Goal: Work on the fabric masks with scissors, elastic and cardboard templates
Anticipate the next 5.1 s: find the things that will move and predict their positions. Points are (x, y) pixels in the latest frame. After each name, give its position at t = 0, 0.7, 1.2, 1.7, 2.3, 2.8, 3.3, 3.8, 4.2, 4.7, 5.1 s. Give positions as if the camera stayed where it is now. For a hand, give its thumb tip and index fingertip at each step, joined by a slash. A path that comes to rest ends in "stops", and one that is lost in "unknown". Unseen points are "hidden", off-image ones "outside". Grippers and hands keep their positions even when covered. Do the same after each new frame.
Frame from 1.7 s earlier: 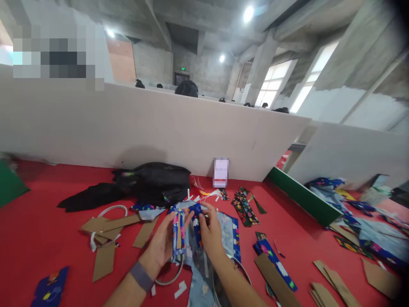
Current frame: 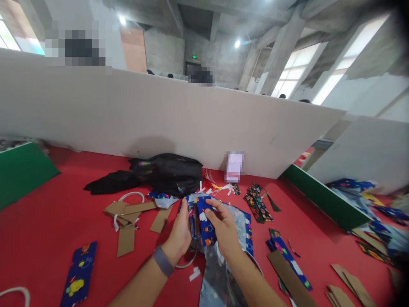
left hand: (189, 199)/(200, 198) (185, 198)/(199, 200) (190, 203)/(199, 200) (190, 207)/(200, 201) (189, 210)/(201, 202) unknown
right hand: (208, 209)/(206, 201) (210, 209)/(210, 205) (204, 213)/(204, 210) (204, 217)/(207, 217) (206, 216)/(205, 215) (206, 217)/(206, 216) (206, 217)/(206, 217) (207, 217)/(206, 218) (207, 217)/(206, 218) (207, 212)/(207, 209) (206, 213)/(208, 211)

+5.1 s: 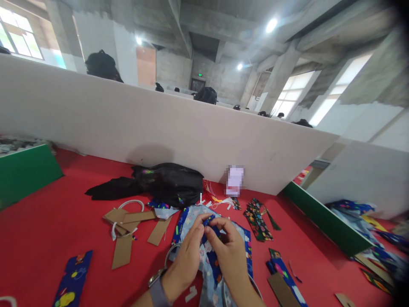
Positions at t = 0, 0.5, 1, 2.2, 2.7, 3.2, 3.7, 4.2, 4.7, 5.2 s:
blue patterned fabric piece wrapped around cardboard: (208, 230) (208, 230) (198, 241) (191, 265) (192, 266) (198, 270) (201, 272) (197, 270) (196, 270) (200, 272)
left hand: (198, 225)/(209, 216) (206, 229)/(211, 218) unknown
right hand: (207, 227)/(209, 225) (208, 232)/(208, 230) (199, 243)/(200, 228) (207, 282)/(211, 293) (213, 281)/(214, 286) (223, 273)/(221, 274) (225, 269)/(226, 272) (224, 279)/(226, 285) (223, 277)/(223, 278) (229, 269)/(225, 271)

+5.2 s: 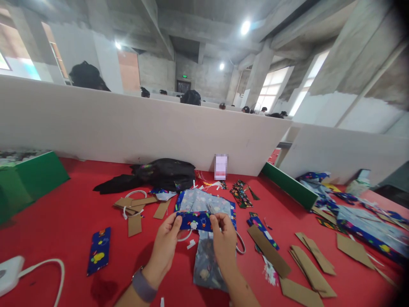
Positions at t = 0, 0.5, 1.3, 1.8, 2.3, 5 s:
left hand: (182, 216)/(186, 213) (183, 218)/(187, 215) (189, 223)/(192, 218) (182, 218)/(184, 213) (181, 218)/(184, 216) unknown
right hand: (214, 216)/(213, 220) (216, 215)/(214, 221) (201, 224)/(220, 206) (216, 216)/(215, 211) (211, 218)/(211, 222) (180, 246)/(177, 231)

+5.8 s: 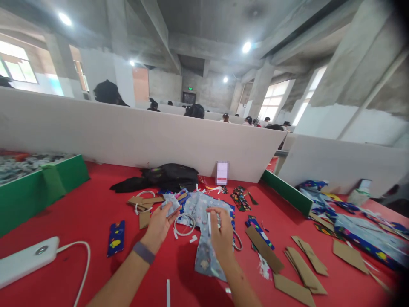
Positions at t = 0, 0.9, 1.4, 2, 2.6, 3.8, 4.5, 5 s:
blue patterned fabric piece wrapped around cardboard: (175, 203) (204, 263) (199, 257) (194, 256) (167, 210) (173, 222) (179, 222) (182, 224)
thin white tape roll: (184, 224) (184, 224) (184, 224) (184, 224) (183, 224) (194, 224) (197, 224) (200, 235)
left hand: (173, 205)/(171, 203) (201, 250)/(205, 250) (197, 244)/(200, 245) (193, 244)/(191, 243) (161, 211)/(162, 209) (170, 217)/(173, 214) (172, 218)/(172, 216) (175, 217)/(176, 218)
right hand: (212, 215)/(207, 212) (225, 183)/(220, 186) (227, 184)/(224, 185) (221, 185)/(215, 188) (186, 233)/(183, 233) (192, 223)/(190, 221) (200, 218)/(199, 220) (200, 225)/(200, 225)

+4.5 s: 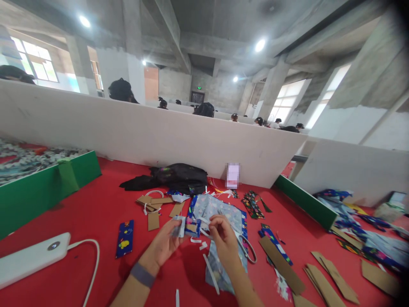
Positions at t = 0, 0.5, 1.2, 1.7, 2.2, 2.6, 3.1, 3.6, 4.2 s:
blue patterned fabric piece wrapped around cardboard: (189, 227) (192, 229) (192, 230) (192, 229) (193, 229) (194, 229) (195, 230) stops
thin white tape roll: (210, 231) (212, 243) (211, 242) (214, 240) (213, 239) (213, 239) (213, 238) stops
left hand: (182, 222)/(182, 220) (186, 222)/(186, 222) (186, 222)/(187, 221) (185, 222)/(186, 222) (186, 223)/(188, 224) (187, 224)/(188, 224) (188, 224)/(189, 226) (190, 226)/(191, 229) (193, 227)/(194, 231)
right hand: (213, 226)/(211, 228) (213, 233)/(212, 232) (210, 236)/(211, 235) (211, 233)/(213, 233) (210, 231)/(212, 232) (210, 231)/(212, 231) (209, 230)/(211, 231) (207, 229)/(210, 231) (207, 228)/(210, 229)

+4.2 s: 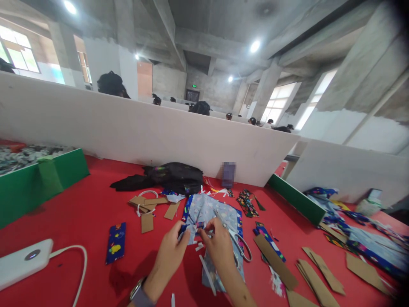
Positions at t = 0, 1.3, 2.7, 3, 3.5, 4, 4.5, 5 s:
blue patterned fabric piece wrapped around cardboard: (194, 230) (195, 231) (185, 252) (184, 249) (182, 252) (180, 253) (176, 251) (179, 255)
thin white tape roll: (210, 235) (213, 232) (207, 241) (206, 241) (207, 234) (207, 223) (212, 218) (206, 224)
left hand: (189, 228)/(190, 233) (188, 228)/(189, 229) (194, 246)/(194, 247) (191, 242)/(191, 243) (190, 239)/(188, 242) (188, 235)/(186, 237) (182, 232)/(179, 236) (187, 238)/(189, 239)
right hand: (203, 228)/(207, 230) (208, 231)/(213, 227) (203, 243)/(203, 237) (206, 238)/(204, 240) (205, 239)/(202, 243) (204, 237)/(200, 245) (211, 230)/(211, 234) (213, 224)/(210, 220)

